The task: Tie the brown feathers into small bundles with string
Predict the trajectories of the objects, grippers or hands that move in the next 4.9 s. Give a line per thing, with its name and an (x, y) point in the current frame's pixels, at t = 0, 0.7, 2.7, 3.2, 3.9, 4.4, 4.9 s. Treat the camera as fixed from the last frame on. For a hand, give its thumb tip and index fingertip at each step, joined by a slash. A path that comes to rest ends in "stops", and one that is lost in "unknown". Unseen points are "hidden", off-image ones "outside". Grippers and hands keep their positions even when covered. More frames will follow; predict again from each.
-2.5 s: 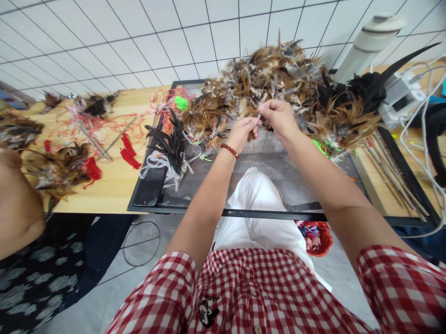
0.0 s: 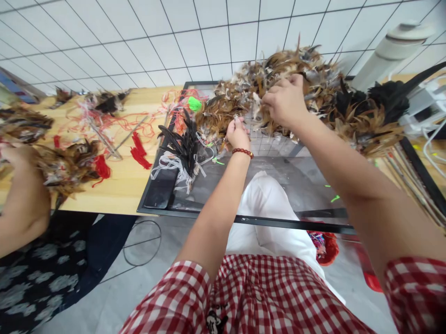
small bunch of brown feathers: (237, 124) (239, 124) (245, 126) (254, 123) (256, 121) (256, 118) (232, 118)
left hand: (235, 112)/(243, 116) (238, 113)/(245, 118) (246, 111)/(252, 120) (256, 111)/(258, 117) (261, 111)/(261, 121) (255, 108)/(259, 116) (227, 103)/(238, 112)
right hand: (266, 107)/(263, 113) (254, 128)/(257, 128) (268, 132)/(262, 135) (262, 121)/(266, 120) (262, 118)/(261, 115) (260, 119)/(261, 125) (265, 130)/(262, 128)

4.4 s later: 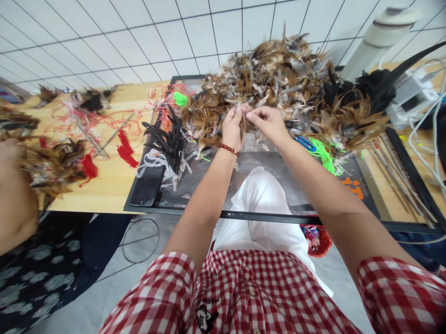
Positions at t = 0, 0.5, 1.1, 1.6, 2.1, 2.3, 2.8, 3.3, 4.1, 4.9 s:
small bunch of brown feathers: (240, 112) (217, 113) (222, 112) (236, 116) (241, 114) (246, 115) (254, 120) (257, 123) (261, 119) (300, 79)
left hand: (240, 102)/(244, 110) (210, 98)/(223, 107) (217, 98)/(229, 106) (236, 102)/(240, 107) (241, 101)/(244, 112) (247, 103)/(248, 116) (255, 108)/(255, 118) (259, 105)/(260, 122) (247, 110)/(244, 109) (249, 108)/(249, 114)
right hand: (244, 114)/(247, 120) (252, 124)/(249, 123) (247, 129)/(247, 128) (243, 117)/(250, 124) (241, 118)/(247, 120) (246, 108)/(251, 114) (254, 107)/(253, 108) (251, 104)/(257, 112) (254, 102)/(263, 109) (311, 54)/(312, 73)

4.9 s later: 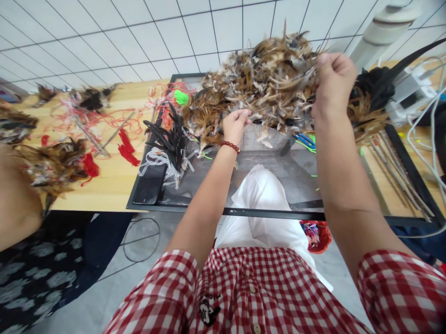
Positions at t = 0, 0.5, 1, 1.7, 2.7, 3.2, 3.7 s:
small bunch of brown feathers: (301, 77) (265, 117) (261, 116) (257, 115) (259, 119) (244, 113) (245, 115)
left hand: (250, 106)/(250, 112) (252, 104)/(249, 103) (262, 109)/(259, 118) (259, 101)/(261, 113) (263, 103)/(264, 116) (246, 97)/(248, 111) (248, 101)/(251, 109)
right hand: (313, 51)/(313, 70) (257, 98)/(265, 106) unknown

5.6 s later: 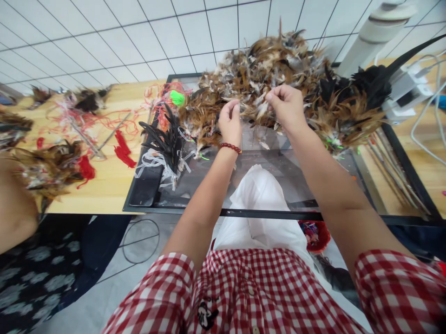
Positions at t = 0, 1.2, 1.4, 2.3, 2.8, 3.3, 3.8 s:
small bunch of brown feathers: (263, 109) (253, 119) stops
right hand: (261, 89)/(265, 100) (246, 104)/(254, 113) (245, 106)/(253, 113) (257, 122)/(260, 121) (252, 113)/(255, 103) (254, 115)/(253, 110) (253, 115)/(256, 115)

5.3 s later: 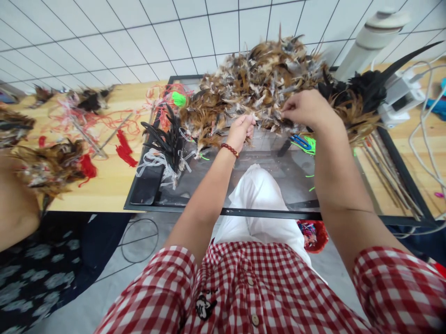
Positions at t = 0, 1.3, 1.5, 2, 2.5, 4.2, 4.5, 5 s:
small bunch of brown feathers: (250, 128) (251, 124) (253, 126) (250, 125) (254, 130) (248, 128) (269, 106) (248, 133)
right hand: (274, 113)/(284, 113) (251, 120)/(259, 120) (254, 116)/(257, 118) (253, 110)/(252, 109) (248, 113)/(256, 117) (254, 101)/(254, 110) (282, 75)/(275, 85) (246, 111)/(251, 113)

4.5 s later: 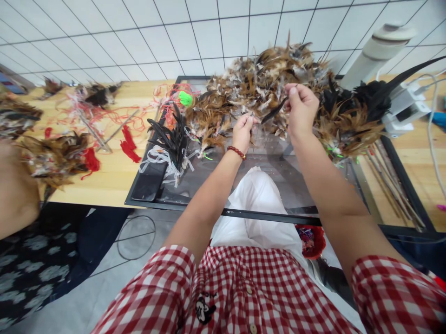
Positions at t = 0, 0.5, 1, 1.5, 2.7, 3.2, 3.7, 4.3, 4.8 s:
small bunch of brown feathers: (275, 110) (253, 135) (256, 131) (248, 136) (251, 129) (253, 128) (257, 128) (250, 136) (248, 135)
right hand: (289, 81)/(282, 90) (252, 114)/(256, 116) (257, 106)/(256, 115) (265, 135)/(261, 133) (255, 120)/(252, 122) (254, 117)/(258, 118) (255, 117)/(255, 112) (259, 112)/(262, 116) (260, 125)/(264, 127)

